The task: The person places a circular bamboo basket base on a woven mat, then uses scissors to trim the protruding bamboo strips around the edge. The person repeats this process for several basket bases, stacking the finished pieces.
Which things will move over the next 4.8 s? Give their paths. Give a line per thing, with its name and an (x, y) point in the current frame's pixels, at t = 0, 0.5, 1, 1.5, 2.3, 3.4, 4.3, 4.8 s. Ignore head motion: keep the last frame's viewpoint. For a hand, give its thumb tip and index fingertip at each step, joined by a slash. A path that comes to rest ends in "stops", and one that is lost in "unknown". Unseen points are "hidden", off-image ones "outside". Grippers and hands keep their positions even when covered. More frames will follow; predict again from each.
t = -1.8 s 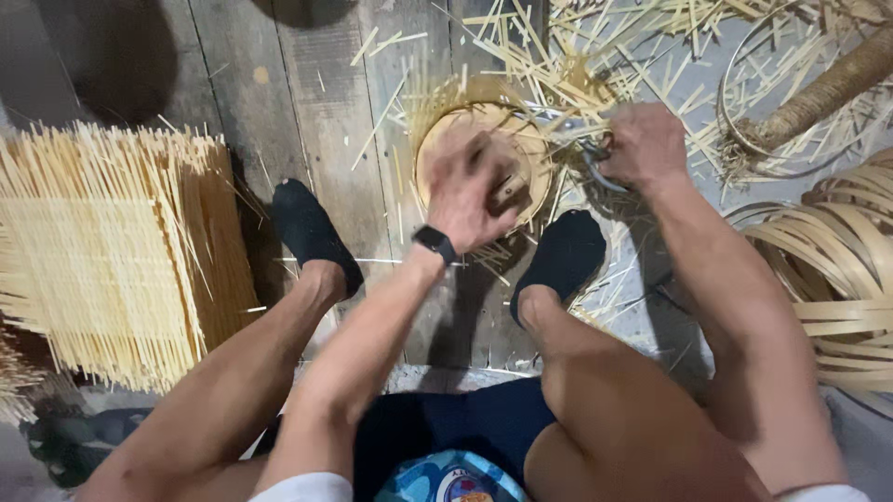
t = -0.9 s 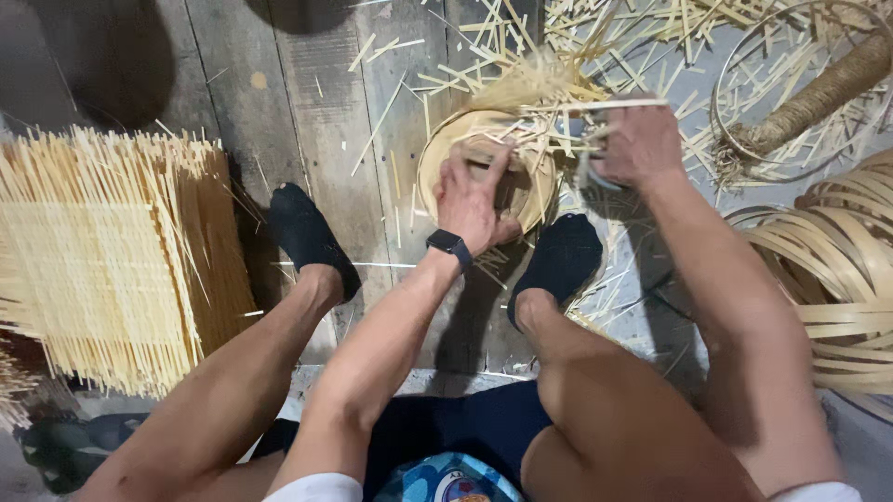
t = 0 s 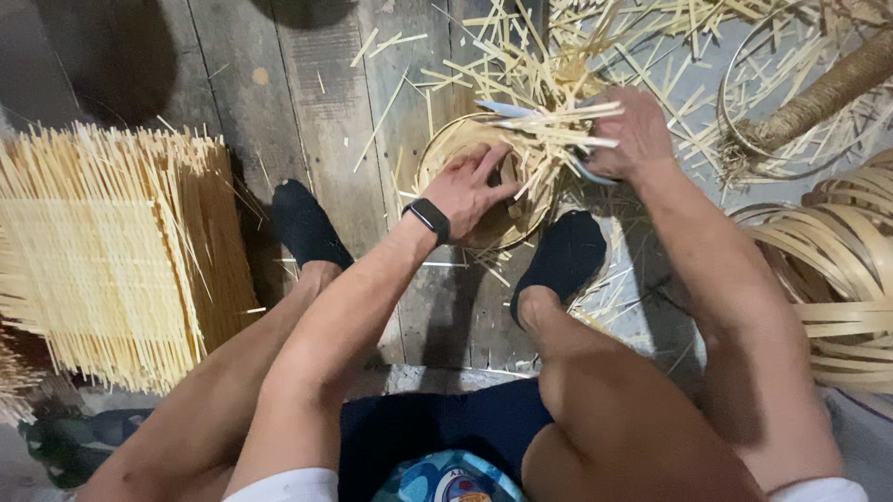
large grey-handled scissors: (555, 132) (668, 156) (686, 56) (632, 72) stops
round wooden mold with handle: (488, 179) (464, 170) (469, 170) (497, 184) (488, 176) (492, 165) (614, 140) (622, 148)
round woven bamboo basket base: (486, 181) (463, 172) (468, 172) (496, 187) (488, 178) (492, 167) (437, 147) (452, 94)
left hand: (480, 210)/(522, 186) (502, 211)/(470, 126) (470, 154)/(413, 100) (506, 122)/(500, 117) (435, 154)/(426, 151) (449, 199)/(447, 191) (371, 107)/(372, 115) (449, 183)/(466, 153)
right hand: (590, 144)/(603, 127) (659, 185)/(690, 192) (668, 80)/(698, 92) (544, 168)/(550, 170) (546, 192)/(548, 194) (536, 200)/(531, 205) (619, 153)/(656, 133) (597, 164)/(647, 121)

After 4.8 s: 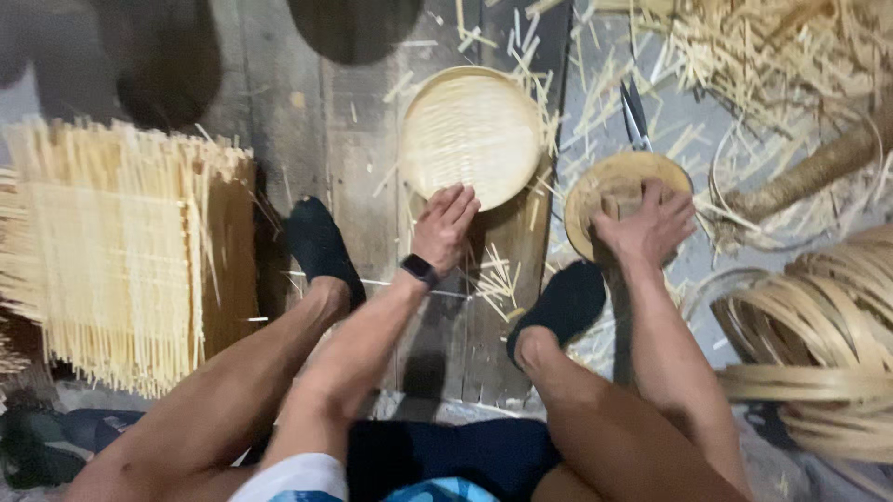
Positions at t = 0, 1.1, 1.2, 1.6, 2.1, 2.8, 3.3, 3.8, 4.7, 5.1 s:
round wooden mold with handle: (627, 206) (625, 191) (626, 194) (546, 168) (482, 168) (490, 169) hidden hidden hidden hidden
round woven bamboo basket base: (470, 138) outside outside outside hidden hidden hidden hidden hidden hidden
woven bamboo mat shaped into a basket base: (109, 254) (109, 254) (109, 254) (109, 254) (108, 252) outside (477, 160) (481, 162) (493, 161) (493, 161)
thin bamboo hoop: (795, 167) (795, 167) (795, 167) (795, 167) (795, 167) (795, 167) (795, 167) (795, 167) outside (615, 164)
left hand: (459, 221)/(478, 194) outside outside (474, 143)/(475, 139) (252, 204)/(140, 165) (46, 203)/outside (473, 263)/(482, 230) (460, 221)/(482, 182) (553, 186)/(531, 141) (463, 112)/(495, 122)
right hand: (600, 218)/(650, 184) (596, 207)/(649, 171) (599, 211)/(646, 175) (627, 164)/(599, 149) (547, 189)/(537, 201) (577, 192)/(565, 196) (560, 192)/(561, 173) (563, 194)/(558, 177) outside (817, 141)/(779, 90)

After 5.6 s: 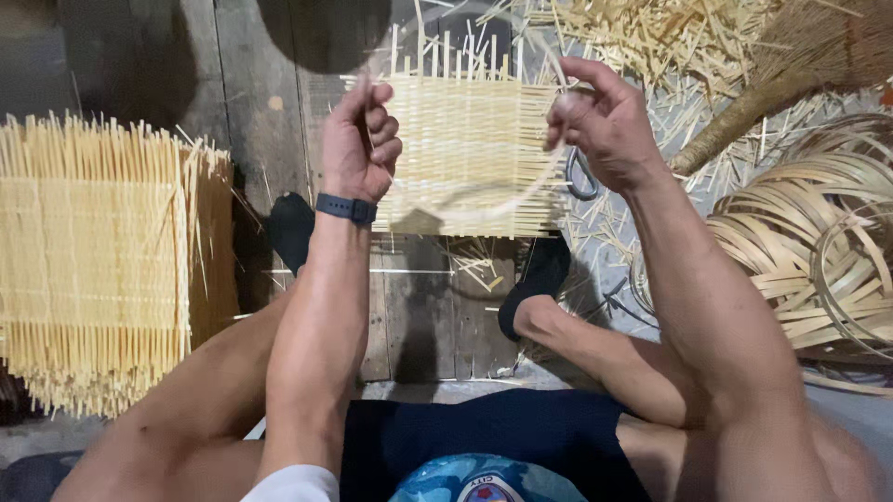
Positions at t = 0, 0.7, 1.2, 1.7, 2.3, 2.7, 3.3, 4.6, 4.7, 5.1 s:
large grey-handled scissors: (580, 170) (580, 170) (580, 170) (580, 170) (580, 170) (580, 170) (580, 170) (572, 157) (569, 155) (569, 184)
woven bamboo mat shaped into a basket base: (458, 151) (458, 151) (458, 151) (458, 151) (450, 172) (463, 166) (453, 165) (447, 185) (442, 185) (442, 191)
thin bamboo hoop: (467, 112) (453, 162) (453, 165) (454, 165) (455, 183) (464, 183) (455, 180) hidden hidden hidden
left hand: (361, 77)/(384, 98) (386, 158)/(380, 147) (388, 164)/(383, 156) (388, 166)/(384, 155) (411, 127)/(400, 111) (445, 115)/(443, 108) (446, 112)/(444, 118) (425, 240)/(437, 222) (424, 237)/(430, 223) (472, 187)/(414, 169)
right hand: (563, 101)/(557, 74) (517, 160)/(520, 148) (514, 164)/(519, 152) (515, 168)/(520, 158) (448, 243)/(460, 170) (444, 227)/(428, 184) (462, 143)/(466, 115) (575, 203)/(586, 195) (570, 205)/(590, 190) (565, 219)/(559, 206)

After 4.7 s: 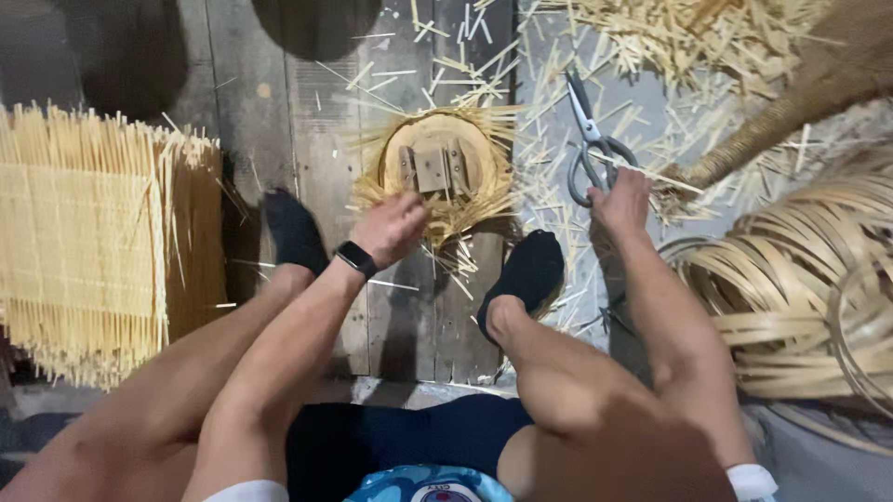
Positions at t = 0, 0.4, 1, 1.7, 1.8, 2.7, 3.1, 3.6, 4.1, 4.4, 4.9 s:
large grey-handled scissors: (593, 137) (585, 174) (571, 178) (520, 190) (519, 185) (531, 172) (531, 172) (532, 172) (525, 168) stops
round wooden mold with handle: (437, 162) (441, 172) (437, 172) (437, 177) (439, 178) (448, 191) (449, 194) (447, 189) (445, 193) stops
woven bamboo mat shaped into a basket base: (438, 173) (441, 180) (438, 184) (436, 187) (438, 187) (444, 196) (444, 197) (442, 192) stops
left hand: (420, 226)/(427, 212) (473, 175)/(415, 153) (466, 197)/(429, 131) (466, 214)/(441, 137) (465, 210)/(439, 140) (463, 232)/(470, 160) (443, 236)/(476, 178) (482, 203)/(421, 160) (478, 210)/(449, 173) (473, 225)/(461, 180) (465, 217)/(396, 154)
right hand: (591, 193)/(615, 177) (578, 212)/(574, 196) (537, 211)/(545, 229) (523, 211)/(552, 193) (524, 207)/(554, 193) (552, 185)/(562, 173) (553, 181)/(566, 174) (557, 183)/(571, 166) (548, 180)/(560, 161) (547, 176)/(559, 166) (555, 163)/(564, 158)

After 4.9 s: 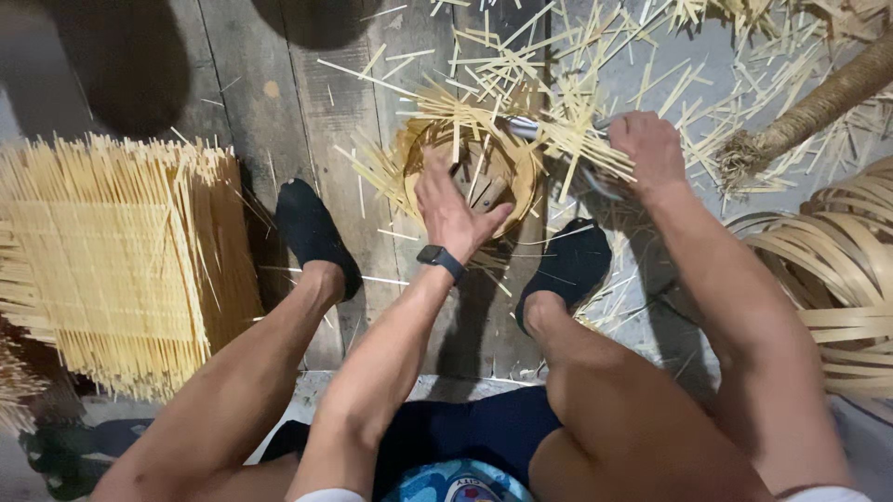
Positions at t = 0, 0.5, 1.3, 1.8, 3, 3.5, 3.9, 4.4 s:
large grey-handled scissors: (565, 139) (555, 133) (574, 149) (548, 140) (674, 99) (661, 74) stops
round wooden mold with handle: (474, 179) (478, 176) (478, 181) (480, 183) (481, 198) (492, 199) (485, 195) (497, 173)
woven bamboo mat shaped into a basket base: (472, 179) (476, 176) (476, 182) (478, 184) (482, 198) (494, 199) (485, 195) (496, 177)
left hand: (503, 205)/(426, 142) (477, 222)/(472, 143) (481, 230)/(492, 150) (519, 200)/(488, 139) (478, 142)/(464, 127) (502, 131)/(496, 125) (430, 180)/(425, 181) (437, 188)/(442, 188)
right hand: (606, 137)/(616, 129) (581, 158)/(604, 129) (587, 164)/(608, 144) (581, 163)/(600, 139) (624, 154)/(670, 127) (548, 187)/(554, 191) (576, 183)/(573, 183) (547, 204)/(540, 202)

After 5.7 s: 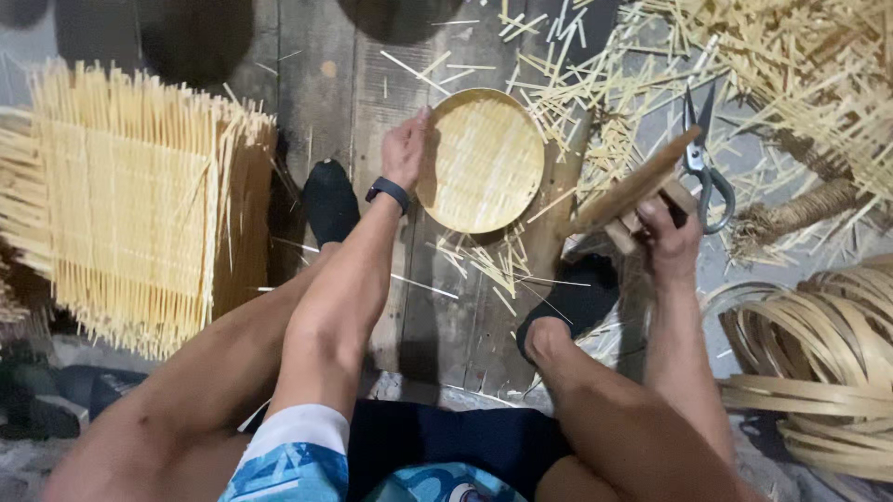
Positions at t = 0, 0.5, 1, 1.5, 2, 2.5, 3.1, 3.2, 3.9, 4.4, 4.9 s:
round wooden mold with handle: (635, 188) (663, 207) (664, 202) (663, 196) (529, 143) (490, 181) stops
woven bamboo mat shaped into a basket base: (479, 160) (522, 109) outside outside hidden hidden hidden hidden hidden hidden hidden
stack of square woven bamboo mats: (151, 209) (151, 209) (151, 209) (151, 209) (151, 209) (151, 209) (198, 208) (201, 204) (230, 166) (218, 170) (218, 170)
square woven bamboo mat: (128, 202) (128, 202) (128, 202) (128, 202) (128, 202) (128, 202) (171, 201) (174, 197) (184, 155) (144, 160) outside
left hand: (424, 115)/(425, 117) (495, 192)/(516, 169) outside outside (475, 125)/(482, 121) (148, 182)/(44, 177) (189, 274)/(189, 267) (191, 273)/(183, 280) (181, 214)/(153, 256) (249, 199)/(178, 165) (61, 128)/(69, 134)
right hand: (643, 205)/(652, 188) (645, 213)/(703, 195) (645, 212)/(702, 196) (648, 210)/(698, 194) (593, 153)/(579, 144) (615, 193)/(606, 200) (615, 258)/(611, 260) (612, 265)/(610, 265) (610, 263)/(608, 262) (604, 262)/(603, 259) (604, 259)/(604, 256)

